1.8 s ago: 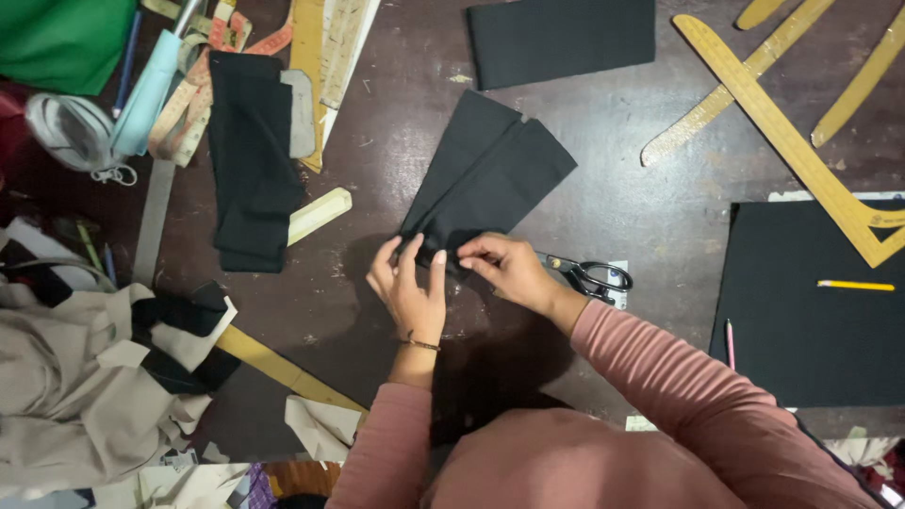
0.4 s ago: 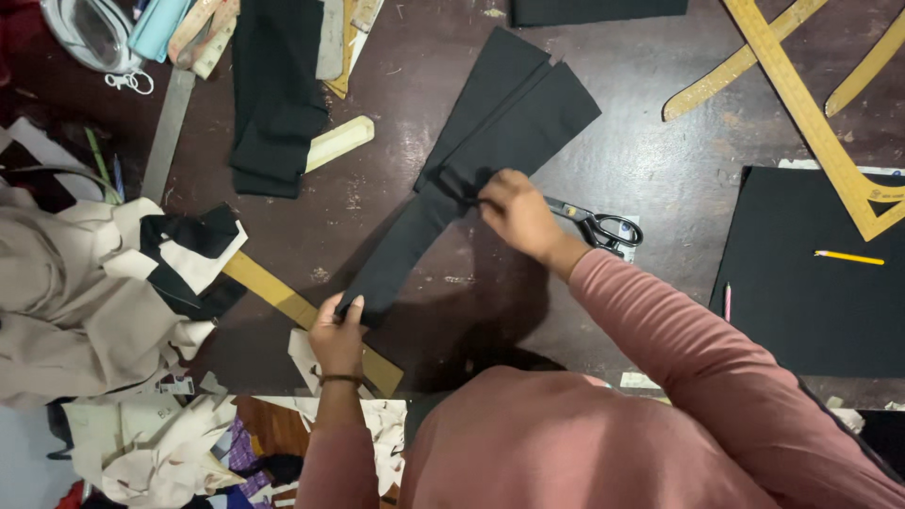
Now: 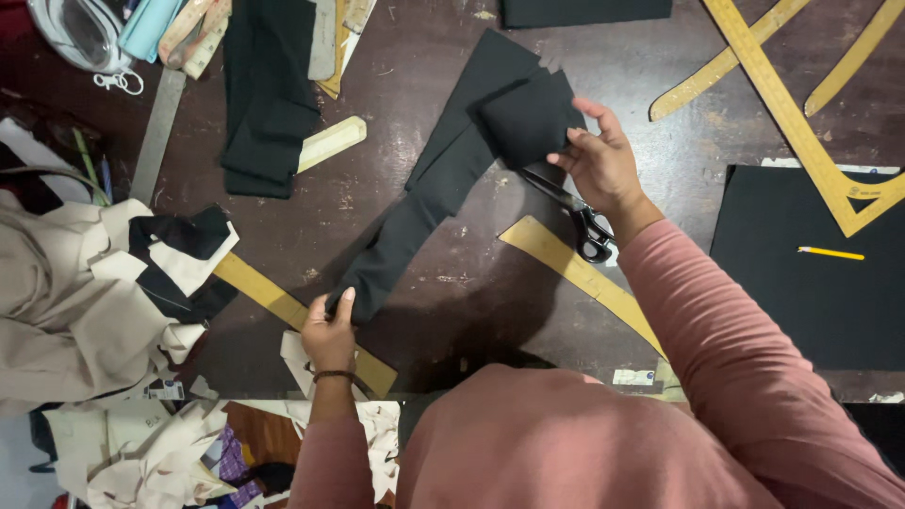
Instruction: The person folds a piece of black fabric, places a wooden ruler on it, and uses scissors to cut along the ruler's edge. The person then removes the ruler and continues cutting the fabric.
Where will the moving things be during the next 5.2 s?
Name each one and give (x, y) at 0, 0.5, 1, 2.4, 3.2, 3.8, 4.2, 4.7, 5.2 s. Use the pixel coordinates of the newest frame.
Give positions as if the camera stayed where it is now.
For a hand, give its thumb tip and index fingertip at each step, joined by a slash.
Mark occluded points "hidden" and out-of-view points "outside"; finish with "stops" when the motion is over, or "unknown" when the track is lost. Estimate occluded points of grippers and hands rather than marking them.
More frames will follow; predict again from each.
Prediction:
wide black fabric piece: (532, 119) (546, 118) (539, 116) (619, 74) stops
long black fabric panel: (417, 215) (416, 215) (415, 215) (404, 226) (460, 292) stops
narrow folded black fabric piece: (470, 96) (470, 96) (470, 96) (470, 96) (467, 124) (447, 160) (450, 156) (416, 207) (427, 199)
left hand: (349, 294)/(340, 296) (323, 293)/(332, 293) (345, 302)/(334, 294) (321, 321)/(318, 332) (421, 192)/(406, 192) (397, 220)/(399, 213) (432, 218)/(427, 217) (331, 333)/(335, 326) (388, 304)/(379, 297)
right hand: (571, 134)/(576, 106) (592, 125)/(596, 116) (570, 135)/(575, 120) (526, 147)/(537, 142) (556, 127)/(573, 98) (500, 105)/(511, 101) (444, 228)/(441, 215) (568, 120)/(577, 122) (409, 322)/(405, 282)

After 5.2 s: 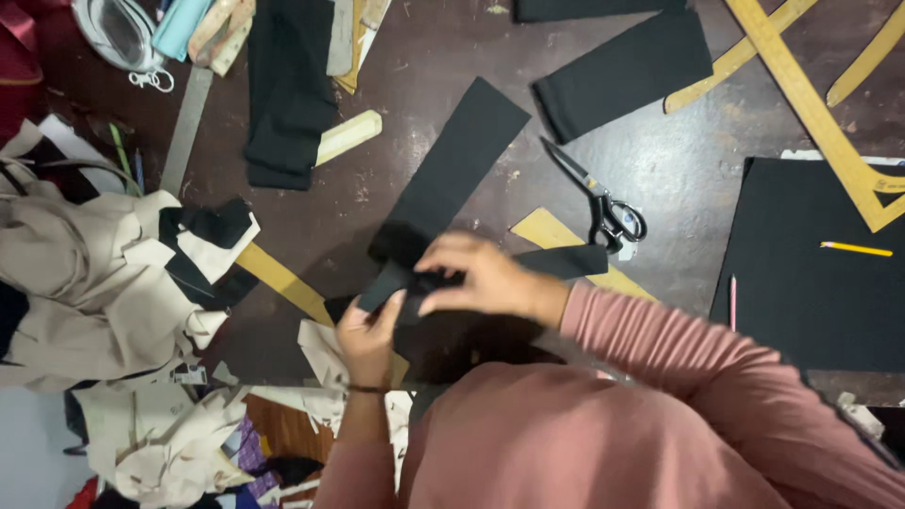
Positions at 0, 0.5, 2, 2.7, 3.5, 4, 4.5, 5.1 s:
wide black fabric piece: (622, 75) (622, 75) (622, 75) (622, 75) (520, 201) (549, 235) (486, 199) (565, 218)
narrow folded black fabric piece: (441, 191) (455, 181) (448, 183) (455, 169) (488, 159) stops
left hand: (403, 293)/(393, 287) (441, 256)/(434, 250) (425, 261)/(419, 253) (391, 244)/(395, 236) (510, 135)/(513, 163) (555, 217)/(561, 217) (397, 174)/(391, 163) (510, 241)/(489, 227)
right hand: (422, 308)/(419, 269) (458, 240)/(456, 223) (450, 244)/(447, 244) (455, 219)/(454, 202) (546, 265)/(553, 268) (594, 217)/(611, 196) (678, 255)/(690, 242) (517, 246)/(535, 226)

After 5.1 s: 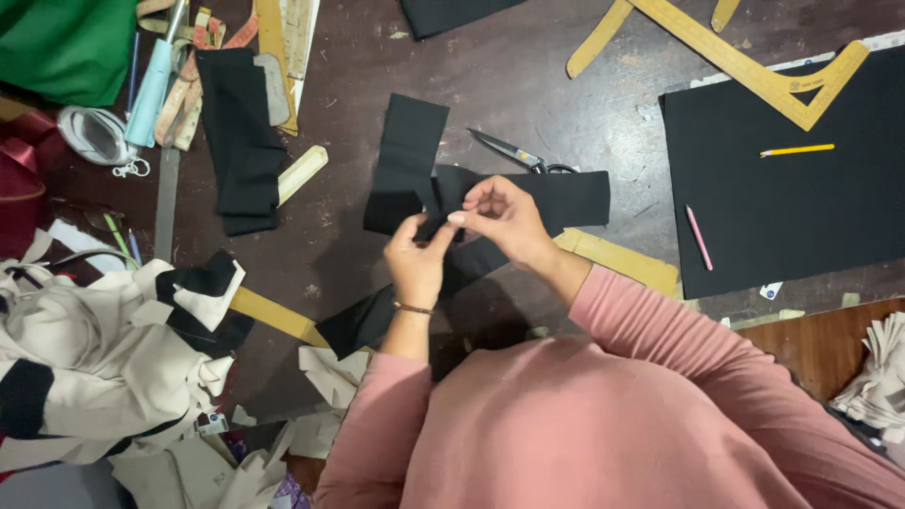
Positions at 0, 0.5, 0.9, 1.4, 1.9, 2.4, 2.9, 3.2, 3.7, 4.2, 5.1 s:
wide black fabric piece: (516, 198) (509, 194) (528, 202) (561, 193) (542, 195) (453, 180) hidden hidden hidden hidden hidden
long black fabric panel: (452, 276) (452, 276) (452, 276) (452, 276) (452, 276) (452, 276) (452, 276) (435, 290) (471, 299) (485, 300) (492, 307)
flared tan collar template: (608, 256) (608, 256) (608, 256) (608, 256) (608, 256) (608, 256) (608, 256) (573, 247) (614, 239) (620, 219) (620, 219)
pink pencil: (699, 238) (699, 238) (699, 238) (699, 238) (699, 238) (699, 238) (699, 238) (699, 238) (720, 224) (733, 205) (733, 205)
left hand: (453, 223)/(433, 216) (440, 218)/(443, 211) (454, 213)/(450, 201) (506, 200)/(508, 197) (390, 220)/(373, 227) (436, 207)/(416, 187) (424, 321)/(424, 297) (433, 323)/(432, 299) (413, 306)/(406, 274) (386, 304)/(378, 296) (386, 308)/(387, 294)
right hand: (451, 220)/(465, 201) (482, 193)/(480, 200) (526, 203)/(538, 191) (502, 227)/(516, 189) (467, 212)/(480, 193) (446, 224)/(443, 197) (503, 76)/(505, 72) (558, 256)/(546, 244) (629, 260)/(631, 248) (597, 286)/(608, 273) (610, 296)/(620, 288)

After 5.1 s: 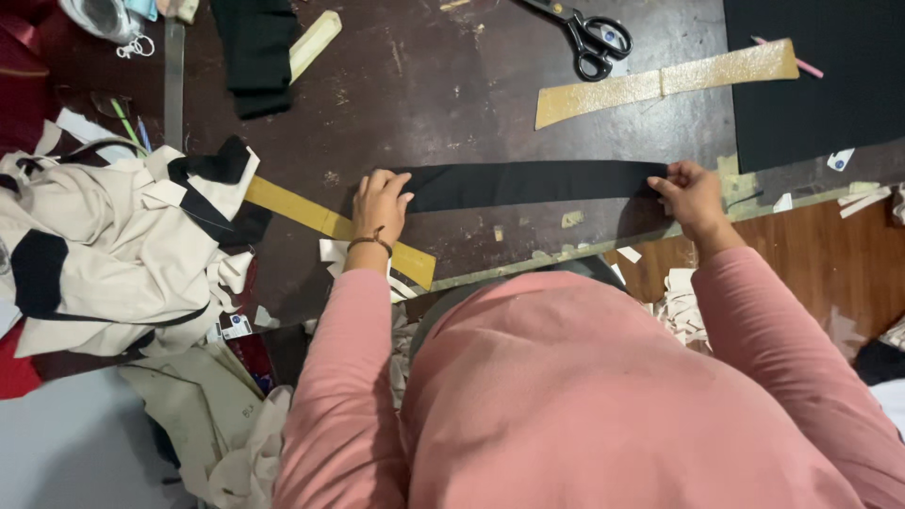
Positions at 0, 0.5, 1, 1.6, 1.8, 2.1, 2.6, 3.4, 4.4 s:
long black fabric panel: (523, 182) (525, 185) (515, 188) (506, 162) (502, 153) (537, 174) stops
left hand: (408, 197)/(408, 182) (419, 217)/(415, 202) (392, 209)/(377, 197) (350, 177)/(341, 175) (362, 205)/(361, 190) (226, 228)/(189, 234) (192, 220)/(187, 217) (470, 226)/(467, 204) (469, 205)/(463, 196)
right hand: (650, 179)/(661, 172) (645, 180)/(655, 173) (647, 177)/(659, 168) (717, 138)/(726, 129) (708, 159)/(713, 147) (676, 186)/(685, 178) (640, 192)/(637, 187) (677, 22)/(675, 18) outside

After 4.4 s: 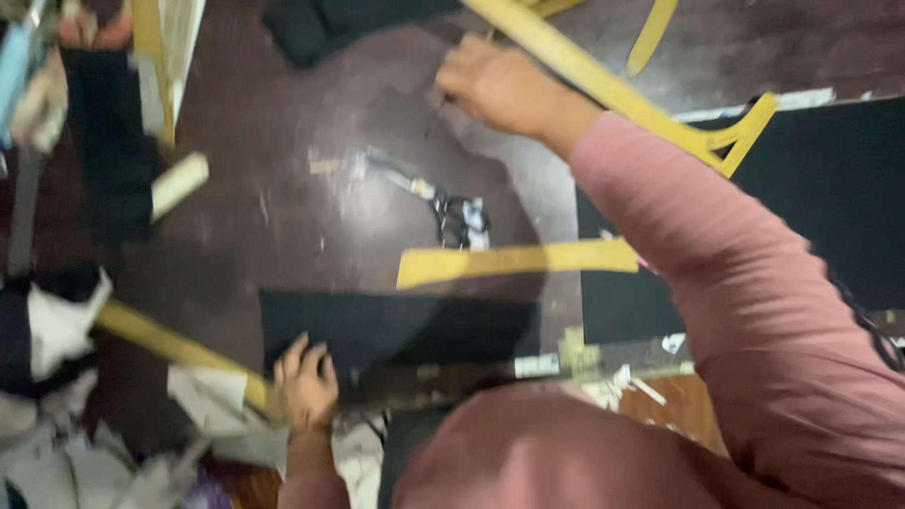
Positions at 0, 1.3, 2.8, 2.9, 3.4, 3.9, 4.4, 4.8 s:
long black fabric panel: (403, 332) (403, 332) (381, 347) (383, 338) (374, 317) stops
thin black fabric strip: (35, 304) (35, 304) (35, 304) (41, 292) outside (163, 485) (355, 378) (382, 391)
slim curved tan ruler: (544, 11) (407, 333) (547, 206) stops
black tailor scissors: (436, 201) (436, 201) (436, 201) (436, 201) (433, 182) (337, 287) stops
V-shaped cream fabric scrap: (68, 322) (68, 322) (68, 322) (68, 322) outside outside outside outside
left hand: (327, 356)/(325, 343) (322, 388)/(318, 357) (46, 333)/outside (38, 333)/(9, 334) outside (86, 493)/outside (236, 385)/(248, 372) (255, 375)/(269, 369)
right hand: (460, 98)/(459, 94) (456, 380)/(458, 359) (431, 365)/(426, 355) (429, 357)/(420, 341) (440, 229)/(442, 213) (226, 444)/(221, 420) (463, 369)/(461, 363) (500, 370)/(500, 363)

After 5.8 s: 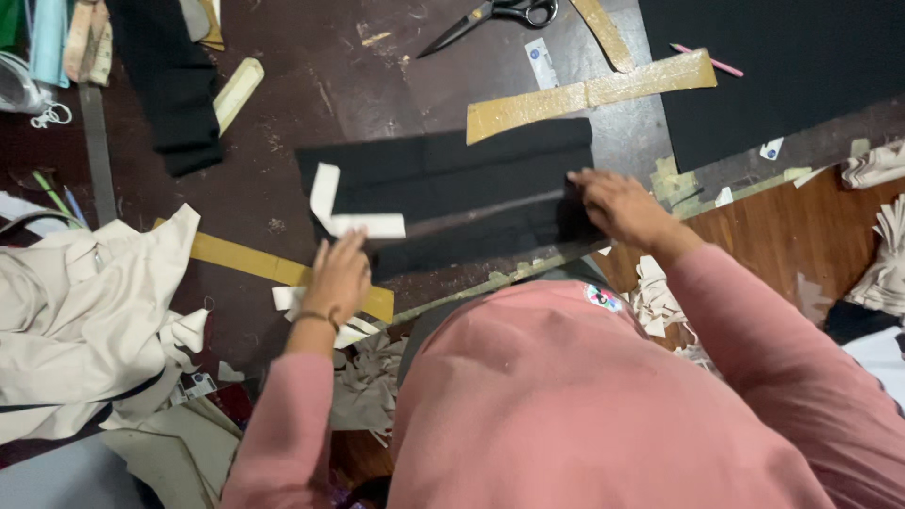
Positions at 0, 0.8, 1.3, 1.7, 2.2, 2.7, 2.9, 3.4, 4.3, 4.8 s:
thin black fabric strip: (474, 240) (461, 228) (463, 223) (469, 224) (465, 222) (443, 224) stops
slim curved tan ruler: (601, 28) (601, 28) (601, 28) (601, 28) (601, 28) (601, 28) (601, 28) (601, 28) (475, 148) (450, 205)
V-shaped cream fabric scrap: (344, 215) (344, 215) (267, 266) (205, 283) stops
left hand: (369, 278)/(365, 275) (311, 238)/(312, 213) (269, 282)/(243, 259) (372, 254)/(366, 227) (375, 250)/(355, 217) (383, 265)/(373, 239) (384, 260)/(370, 234) (396, 260)/(384, 227) (397, 262)/(379, 232) (391, 265)/(378, 238)
right hand: (586, 213)/(588, 206) (601, 188)/(599, 189) (599, 198)/(593, 199) (604, 202)/(598, 203) (584, 198)/(584, 189) (417, 226)/(395, 204) (430, 215)/(402, 192) (568, 172)/(564, 151) (530, 178)/(528, 138) (530, 203)/(516, 180)

